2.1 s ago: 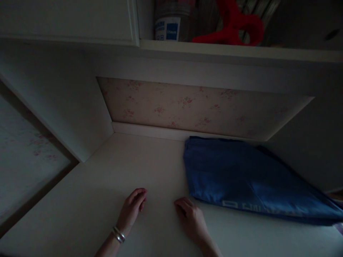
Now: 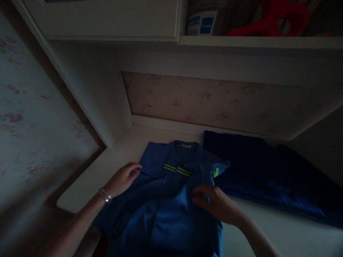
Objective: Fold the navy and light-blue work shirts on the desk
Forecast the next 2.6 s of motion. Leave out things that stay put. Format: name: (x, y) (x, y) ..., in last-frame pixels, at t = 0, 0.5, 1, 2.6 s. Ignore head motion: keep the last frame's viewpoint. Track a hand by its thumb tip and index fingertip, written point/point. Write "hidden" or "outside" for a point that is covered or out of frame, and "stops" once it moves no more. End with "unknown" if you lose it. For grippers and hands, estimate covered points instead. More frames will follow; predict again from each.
light-blue work shirt with white lettering: (163, 203) (162, 186) (147, 175) (141, 192)
left hand: (139, 172)/(142, 170) (155, 148)/(153, 142) (138, 137)/(137, 133) (140, 189)/(141, 178)
right hand: (197, 200)/(194, 196) (198, 152)/(198, 150) (188, 155)/(191, 149) (179, 255)/outside

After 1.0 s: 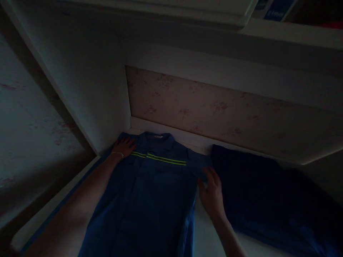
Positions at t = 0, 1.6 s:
light-blue work shirt with white lettering: (145, 200) (136, 227)
left hand: (136, 145)/(134, 139) (136, 223)/(137, 204)
right hand: (199, 179)/(202, 169) outside

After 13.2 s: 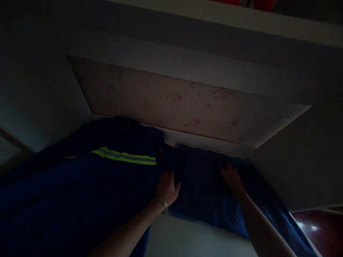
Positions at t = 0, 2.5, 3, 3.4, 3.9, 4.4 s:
navy work shirt with chest logos: (220, 193) outside (98, 200) (112, 162) (108, 160) (82, 199)
left hand: (179, 183)/(177, 173) outside/(190, 250) outside/(6, 123) (49, 157)/(47, 156) (54, 207)/(59, 190) unknown
right hand: (220, 165)/(227, 161) (311, 252)/(298, 233) (226, 129)/(219, 121) unknown

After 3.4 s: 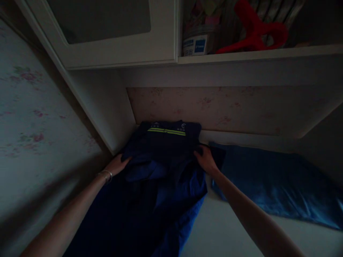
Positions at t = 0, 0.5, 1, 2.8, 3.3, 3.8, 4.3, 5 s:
navy work shirt with chest logos: (163, 157) (163, 155) (155, 180) (158, 184) (157, 184) (161, 178) (161, 173) (159, 179)
left hand: (133, 153)/(128, 153) (140, 185)/(139, 175) unknown

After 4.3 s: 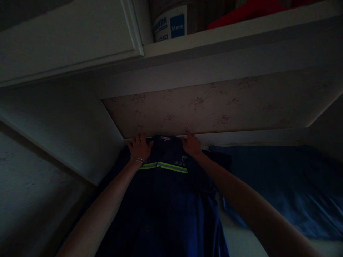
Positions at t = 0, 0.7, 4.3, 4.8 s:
navy work shirt with chest logos: (158, 203) (159, 211) outside outside
light-blue work shirt with thin stripe: (281, 187) (281, 187) (166, 211) (163, 219)
left hand: (153, 144)/(145, 135) (132, 174)/(132, 163) (119, 232)/(111, 219) unknown
right hand: (181, 139)/(185, 132) (251, 155)/(251, 148) unknown

